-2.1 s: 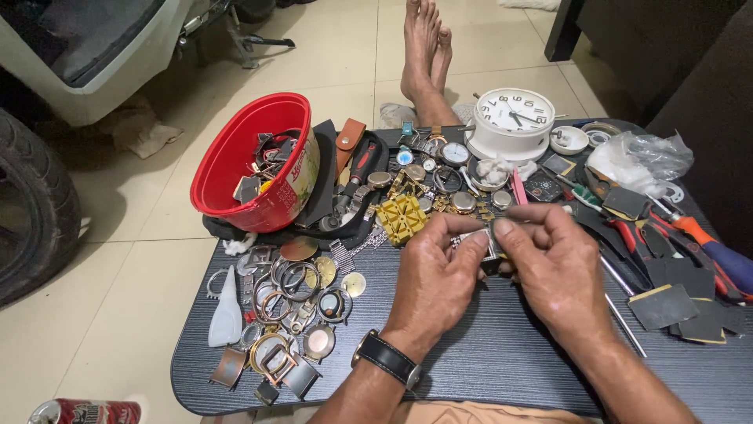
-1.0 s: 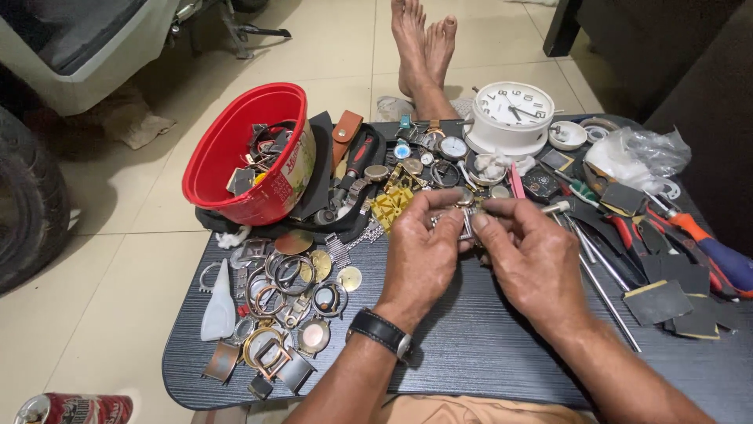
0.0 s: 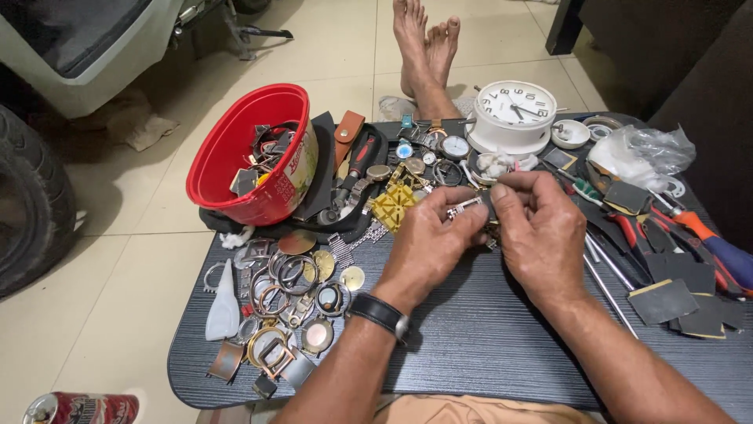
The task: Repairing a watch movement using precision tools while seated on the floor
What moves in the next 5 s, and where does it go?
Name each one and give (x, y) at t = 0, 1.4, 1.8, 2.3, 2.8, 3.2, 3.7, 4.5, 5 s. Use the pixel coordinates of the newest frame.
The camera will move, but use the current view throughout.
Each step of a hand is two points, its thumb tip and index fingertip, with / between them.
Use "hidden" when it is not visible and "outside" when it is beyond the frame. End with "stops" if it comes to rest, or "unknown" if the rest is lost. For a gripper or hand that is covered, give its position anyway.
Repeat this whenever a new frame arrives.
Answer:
small dark sandpaper piece: (489, 206) hidden hidden hidden (482, 207) hidden hidden hidden (471, 206)
left hand: (482, 212)/(472, 198) (459, 194)/(469, 190) (460, 194)/(467, 191) (461, 195)/(468, 193) (462, 197)/(470, 194) (459, 196)/(467, 192) (460, 195)/(467, 193) (467, 200)/(476, 197) (453, 195)/(472, 195)
right hand: (500, 189)/(502, 180) (480, 187)/(490, 196) (484, 189)/(491, 196) (480, 189)/(489, 198) (490, 189)/(498, 197) (486, 194)/(494, 204) (486, 198)/(495, 206) (491, 190)/(500, 199) (475, 194)/(493, 198)

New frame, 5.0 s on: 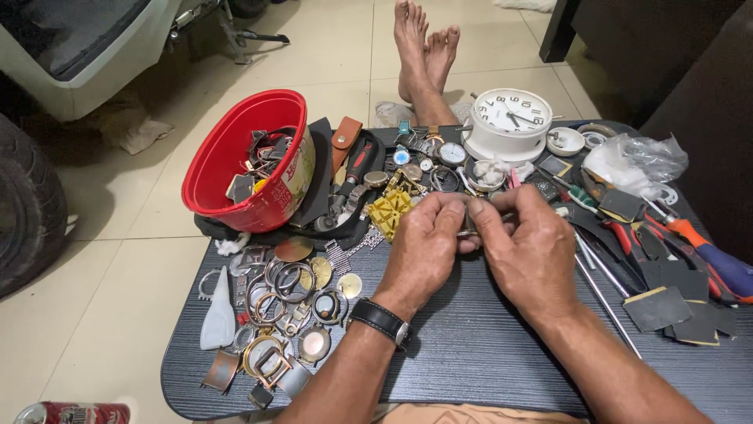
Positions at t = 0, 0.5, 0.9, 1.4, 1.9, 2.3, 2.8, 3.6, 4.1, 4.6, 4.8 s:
left hand: (451, 205)/(471, 205) (451, 202)/(456, 193) (453, 205)/(464, 203) (457, 204)/(458, 196) stops

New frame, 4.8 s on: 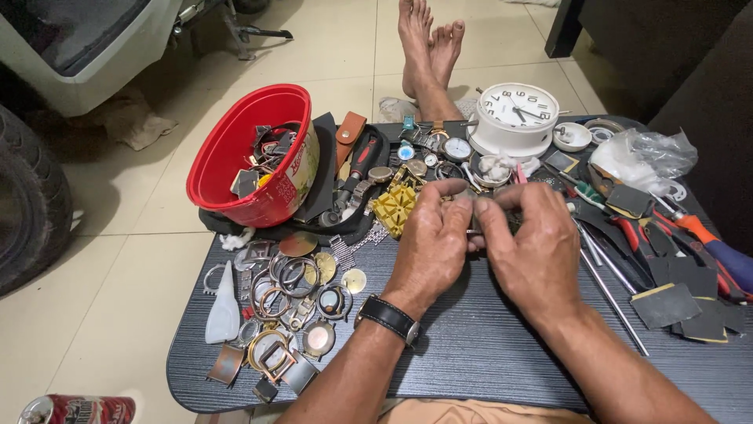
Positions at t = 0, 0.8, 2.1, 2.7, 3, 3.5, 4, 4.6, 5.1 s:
silver metal link watch band: (473, 225) (479, 225) (472, 216) (470, 217) (473, 226) (475, 225) (469, 213) (482, 209) (479, 210)
small dark sandpaper piece: (474, 212) hidden hidden hidden hidden hidden hidden (492, 216) (489, 220)
left hand: (460, 199)/(463, 186) (465, 199)/(472, 197) (458, 203)/(470, 196) (460, 204)/(465, 192) (461, 209)/(456, 182) (460, 211)/(463, 185) (448, 202)/(452, 187) (474, 208)/(480, 200) (468, 207)/(479, 204)
right hand: (486, 204)/(498, 210) (487, 195)/(497, 202) (486, 202)/(498, 207) (482, 208)/(495, 211) (482, 205)/(492, 208) (482, 204)/(492, 207) (481, 208)/(494, 215) (502, 196)/(526, 187) (500, 196)/(521, 192)

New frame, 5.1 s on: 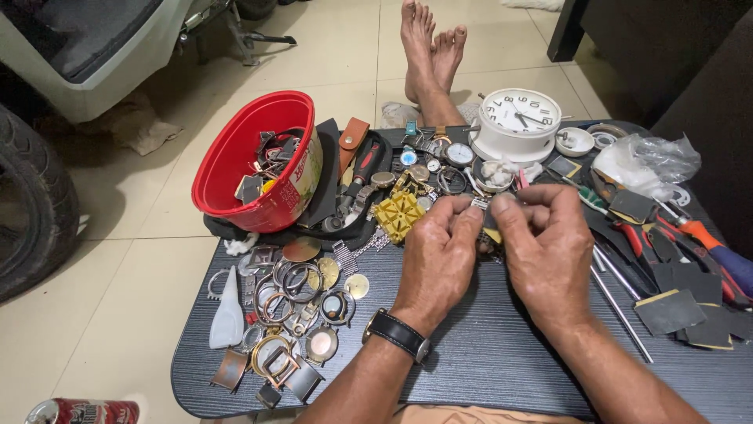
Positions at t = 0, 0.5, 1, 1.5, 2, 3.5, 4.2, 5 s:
silver metal link watch band: (481, 213) (481, 223) (483, 222) (479, 219) (480, 219) (487, 230) stops
left hand: (470, 211)/(481, 208) (466, 208)/(477, 209) (467, 209)/(474, 209) (461, 207)/(469, 208) (465, 207)/(472, 210) (479, 205)/(485, 224) stops
right hand: (502, 200)/(522, 196) (496, 210)/(505, 196) (499, 211)/(511, 199) (495, 204)/(510, 196) (492, 200)/(506, 192) (510, 203)/(523, 192) (502, 202)/(516, 198) (501, 200)/(516, 200)

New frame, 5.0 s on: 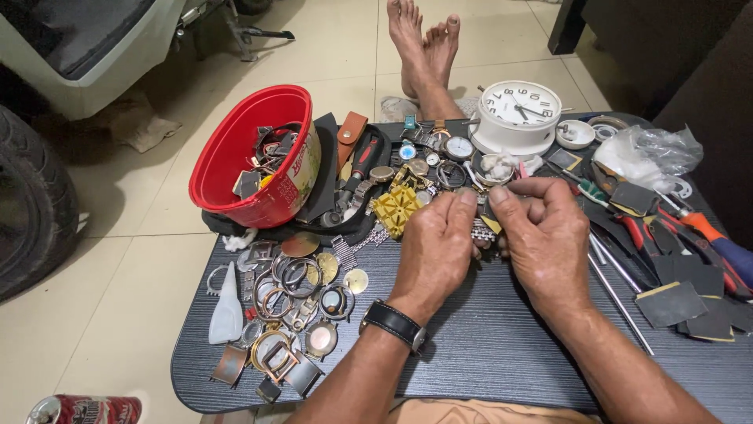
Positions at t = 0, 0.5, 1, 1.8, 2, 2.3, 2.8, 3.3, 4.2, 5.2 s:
left hand: (458, 193)/(477, 217) (460, 191)/(477, 215) (462, 197)/(478, 217) (484, 206)/(487, 204) (482, 212)/(495, 208) (471, 207)/(484, 207) (461, 203)/(467, 191) (460, 201)/(465, 189) (458, 201)/(463, 188) (446, 197)/(451, 189)
right hand: (498, 193)/(513, 193) (505, 195)/(518, 186) (499, 198)/(512, 185) (507, 193)/(518, 189) (506, 195)/(519, 188) (503, 200)/(516, 191) (492, 203)/(507, 195) (494, 203)/(506, 197) (496, 201)/(511, 189) (487, 211)/(497, 191)

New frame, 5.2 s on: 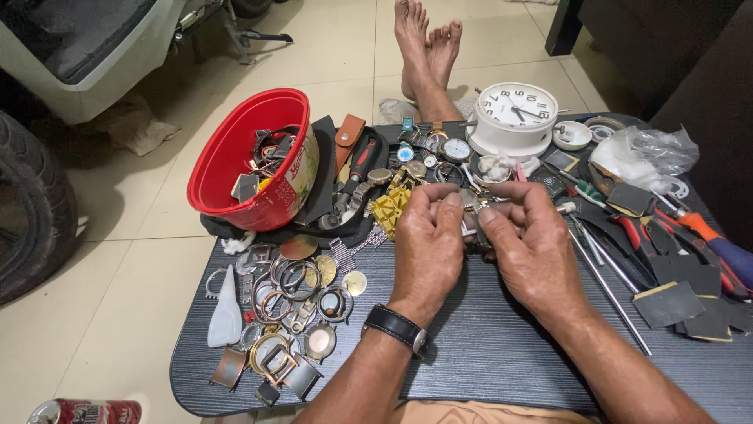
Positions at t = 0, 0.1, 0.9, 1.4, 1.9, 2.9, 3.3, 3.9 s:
silver metal link watch band: (472, 217) (478, 224) (473, 225) (480, 232) (477, 233) (487, 245) (484, 242) (465, 209)
left hand: (445, 200)/(451, 191) (460, 200)/(465, 193) (463, 198)/(455, 191) (460, 204)/(463, 190) (458, 206)/(460, 189) (466, 207)/(465, 192) (472, 206)/(469, 196) (476, 213)/(451, 188)
right hand: (487, 213)/(497, 193) (506, 204)/(517, 191) (495, 213)/(508, 196) (495, 212)/(506, 195) (486, 218)/(501, 201) (492, 211)/(501, 203) (495, 210)/(503, 206) (497, 209)/(506, 199)

